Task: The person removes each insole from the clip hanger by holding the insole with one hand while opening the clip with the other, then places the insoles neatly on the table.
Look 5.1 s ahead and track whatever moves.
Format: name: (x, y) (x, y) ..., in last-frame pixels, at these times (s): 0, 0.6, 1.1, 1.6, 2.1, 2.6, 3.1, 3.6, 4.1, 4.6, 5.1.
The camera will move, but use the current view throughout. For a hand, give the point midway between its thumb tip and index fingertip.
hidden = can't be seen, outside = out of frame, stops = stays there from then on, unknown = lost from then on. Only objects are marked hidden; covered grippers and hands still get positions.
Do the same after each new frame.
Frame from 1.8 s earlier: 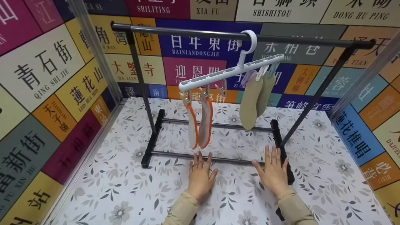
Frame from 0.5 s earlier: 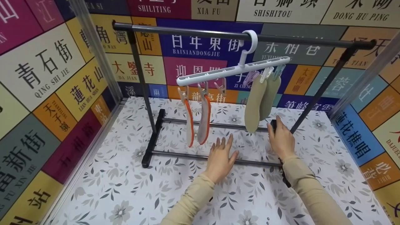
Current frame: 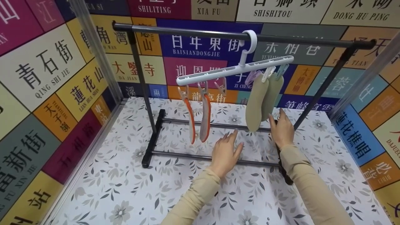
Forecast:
blue and beige insole: (273, 96) (274, 98) (274, 104) (276, 108) (279, 113) (282, 117) (283, 118) (283, 118) (270, 150) (270, 149) (272, 145)
left hand: (244, 133) (248, 128) (250, 126) (253, 126) (263, 122) (277, 119) (285, 113) (292, 106) (295, 102) (297, 107) (293, 109)
right hand: (279, 109) (274, 106) (275, 113) (276, 121) (278, 127) (279, 135) (278, 135) (275, 138) (275, 141) (274, 142) (278, 146)

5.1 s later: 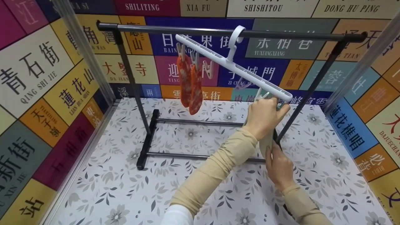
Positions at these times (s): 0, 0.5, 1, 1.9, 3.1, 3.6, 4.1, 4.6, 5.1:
blue and beige insole: (266, 142) (271, 143) (274, 142) (277, 142) (299, 156) (299, 156) (294, 152) (290, 146) (289, 146)
white clip hanger: (232, 67) (232, 66) (234, 66) (241, 68) stops
left hand: (286, 105) (287, 103) (287, 104) (286, 105) (244, 125) (233, 134) (230, 136) stops
right hand: (273, 142) (277, 153) (279, 156) (283, 156) (308, 169) (310, 168) (305, 159) (298, 153) (294, 154)

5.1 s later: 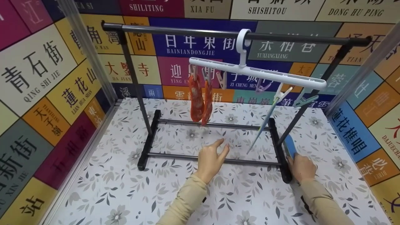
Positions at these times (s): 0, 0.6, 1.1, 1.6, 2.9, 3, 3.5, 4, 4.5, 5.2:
blue and beige insole: (291, 149) (290, 152) (291, 151) (296, 157) (298, 160) stops
blue and beige insole: (262, 128) (262, 128) (262, 128) (262, 128) (262, 128) (262, 128) (259, 136) (257, 139) stops
left hand: (230, 139) (230, 138) (230, 135) (236, 127) (262, 107) (264, 106) (276, 103) (280, 98) (283, 92) (280, 97)
right hand: (295, 157) (298, 151) (294, 152) (284, 148) (256, 139) (255, 139) (259, 138) (258, 141) (257, 143) (258, 145)

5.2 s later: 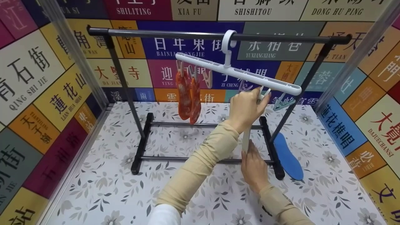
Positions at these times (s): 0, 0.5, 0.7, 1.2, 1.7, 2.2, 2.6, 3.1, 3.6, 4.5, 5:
blue and beige insole: (246, 137) (246, 139) (246, 141) (248, 143) (248, 144) (245, 145) (249, 148) (265, 154) (289, 156) (295, 144) (288, 146)
left hand: (268, 95) (266, 95) (267, 95) (267, 92) (259, 98) (242, 105) (236, 115) (226, 126) (225, 128) (221, 130) (221, 132)
right hand: (250, 144) (250, 148) (252, 152) (256, 153) (258, 155) (262, 157) (270, 161) (286, 166) (316, 168) (306, 146) (298, 157)

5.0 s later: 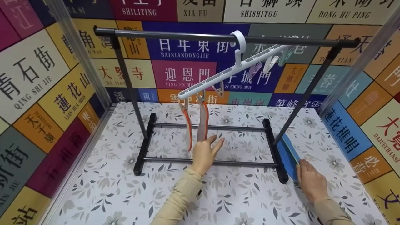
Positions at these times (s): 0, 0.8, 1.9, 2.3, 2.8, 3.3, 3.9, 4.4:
blue and beige insole: (292, 150) (295, 155) (298, 162) stops
orange and grey insole: (202, 122) (202, 122) (202, 122) (202, 122) (202, 122) (202, 122) (210, 125) (213, 123)
left hand: (225, 134) (225, 136) (217, 123) (212, 115) (212, 102) (209, 96) (210, 92) (209, 91)
right hand: (302, 160) (295, 162) (250, 148) (235, 147) (222, 142) (213, 135) (207, 129) (207, 126)

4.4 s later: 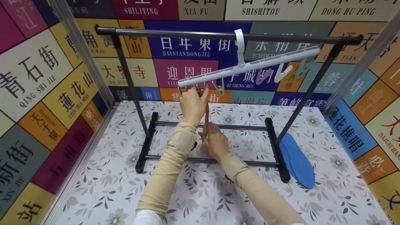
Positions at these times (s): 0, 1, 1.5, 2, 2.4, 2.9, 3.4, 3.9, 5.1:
orange and grey insole: (206, 121) (210, 123) (223, 121) (239, 127) (240, 134) (252, 141) (273, 142) (299, 153) (310, 146)
left hand: (209, 89) (206, 88) (207, 91) (209, 99) (212, 114) (211, 128) (210, 135) (206, 137) (190, 145)
right hand: (208, 125) (220, 132) (232, 136) (247, 145) (251, 143) (266, 150) (289, 154) (317, 164) (323, 159)

